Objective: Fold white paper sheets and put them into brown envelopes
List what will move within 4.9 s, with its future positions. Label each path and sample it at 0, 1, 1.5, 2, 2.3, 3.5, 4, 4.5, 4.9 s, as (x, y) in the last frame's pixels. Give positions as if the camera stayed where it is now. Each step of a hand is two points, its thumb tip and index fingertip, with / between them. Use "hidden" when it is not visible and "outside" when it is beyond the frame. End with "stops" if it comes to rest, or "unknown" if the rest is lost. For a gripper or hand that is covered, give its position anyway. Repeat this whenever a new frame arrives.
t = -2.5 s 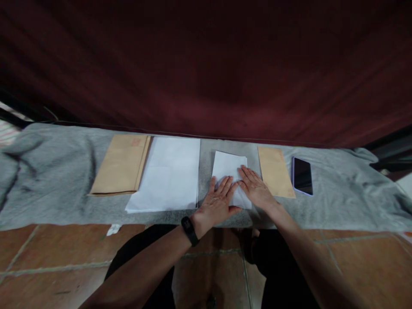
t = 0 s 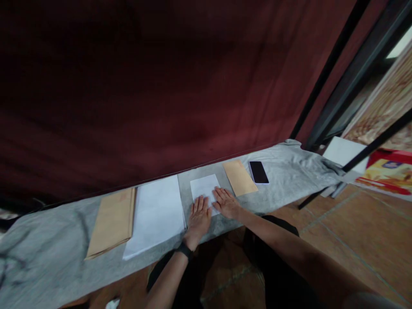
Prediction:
left hand: (208, 210)/(206, 199) (207, 208)/(207, 196) (200, 207)/(197, 196) (209, 212)/(207, 200) (210, 212)/(205, 200) (207, 212)/(204, 198) (205, 205)/(204, 193) (198, 191)/(194, 184) (215, 214)/(213, 199)
right hand: (215, 205)/(213, 193) (205, 205)/(202, 194) (212, 204)/(210, 193) (216, 205)/(214, 194) (216, 205)/(214, 194) (217, 207)/(216, 193) (211, 201)/(208, 193) (210, 194)/(212, 184) (216, 199)/(214, 191)

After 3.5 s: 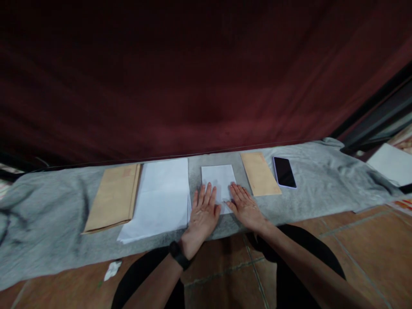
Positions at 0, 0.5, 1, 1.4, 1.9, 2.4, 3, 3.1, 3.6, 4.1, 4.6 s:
left hand: (218, 206)/(215, 190) (216, 198)/(215, 184) (209, 180)/(205, 170) (227, 211)/(226, 193) (212, 213)/(220, 201) (212, 209)/(214, 208) (202, 193)/(203, 198) (201, 192)/(203, 195) (202, 189)/(197, 180) (202, 191)/(205, 186) (203, 191)/(205, 184)
right hand: (229, 203)/(230, 186) (224, 195)/(221, 185) (222, 186)/(226, 174) (229, 193)/(228, 183) (237, 196)/(229, 187) (237, 203)/(230, 199) (233, 188)/(232, 187) (233, 187)/(232, 182) (231, 184)/(231, 176) stops

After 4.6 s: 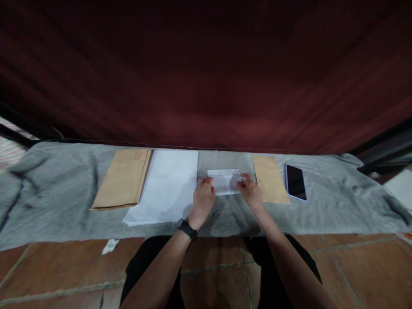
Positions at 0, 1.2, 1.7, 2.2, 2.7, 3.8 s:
left hand: (211, 187)/(213, 181) (212, 186)/(216, 181) (209, 184)/(215, 176) (209, 183)/(216, 176) (222, 182)/(222, 173) (217, 186)/(213, 173)
right hand: (240, 183)/(242, 176) (239, 181)/(241, 173) (239, 177)/(240, 171) (225, 181)/(226, 172) (224, 186)/(224, 173) (235, 183)/(240, 172)

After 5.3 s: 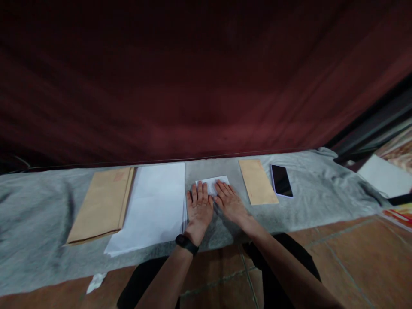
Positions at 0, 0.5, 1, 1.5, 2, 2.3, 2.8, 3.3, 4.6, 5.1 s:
left hand: (208, 198)/(205, 185) (223, 196)/(221, 183) (210, 190)/(206, 178) (208, 191)/(202, 180) (208, 192)/(202, 180) (206, 192)/(199, 181) (216, 198)/(213, 185) (221, 203)/(220, 189) (211, 201)/(208, 187) (202, 195)/(198, 182)
right hand: (216, 198)/(216, 185) (217, 200)/(215, 187) (218, 193)/(219, 182) (225, 187)/(228, 176) (217, 190)/(219, 179) (222, 188)/(225, 177) (223, 188)/(226, 177) (224, 189)/(228, 177) (218, 196)/(219, 183) (223, 193)/(225, 180)

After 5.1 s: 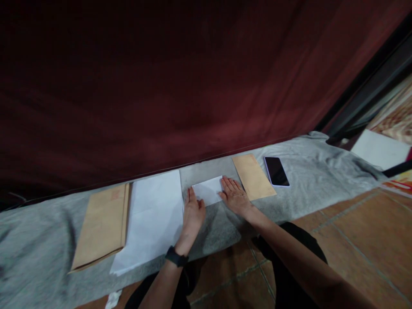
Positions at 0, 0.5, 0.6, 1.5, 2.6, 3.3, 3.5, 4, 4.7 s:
left hand: (200, 200)/(194, 187) (198, 193)/(186, 182) (199, 190)/(189, 179) (203, 197)/(192, 178) (213, 199)/(207, 187) (207, 200)/(198, 189) (207, 200)/(198, 189) (211, 204)/(204, 189) (219, 218)/(219, 200)
right hand: (221, 194)/(221, 180) (213, 201)/(212, 184) (212, 202)/(208, 186) (220, 189)/(216, 181) (220, 196)/(219, 184) (222, 194)/(227, 180) (220, 198)/(219, 185) (221, 201)/(218, 188) (215, 215)/(212, 198)

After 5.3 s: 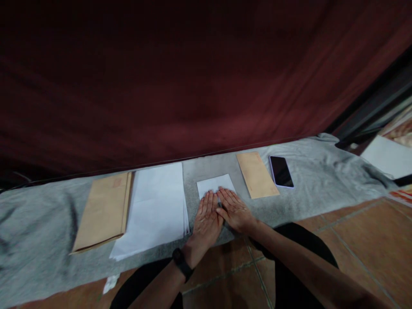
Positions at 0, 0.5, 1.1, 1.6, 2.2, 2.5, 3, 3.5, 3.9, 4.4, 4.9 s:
left hand: (218, 213)/(217, 195) (213, 213)/(208, 195) (208, 208)/(201, 194) (219, 203)/(219, 187) (211, 197)/(205, 184) (210, 197)/(207, 183) (210, 197)/(203, 184) (206, 195)/(200, 182) (223, 198)/(222, 183) (216, 194)/(212, 182) (214, 195)/(209, 181)
right hand: (218, 210)/(217, 193) (221, 207)/(224, 189) (223, 205)/(228, 188) (226, 202)/(227, 188) (227, 199)/(230, 185) (216, 196)/(214, 184) (216, 192)/(218, 178) (223, 188)/(227, 175) (224, 189)/(227, 176) (224, 189)/(229, 176) (221, 193)/(224, 180)

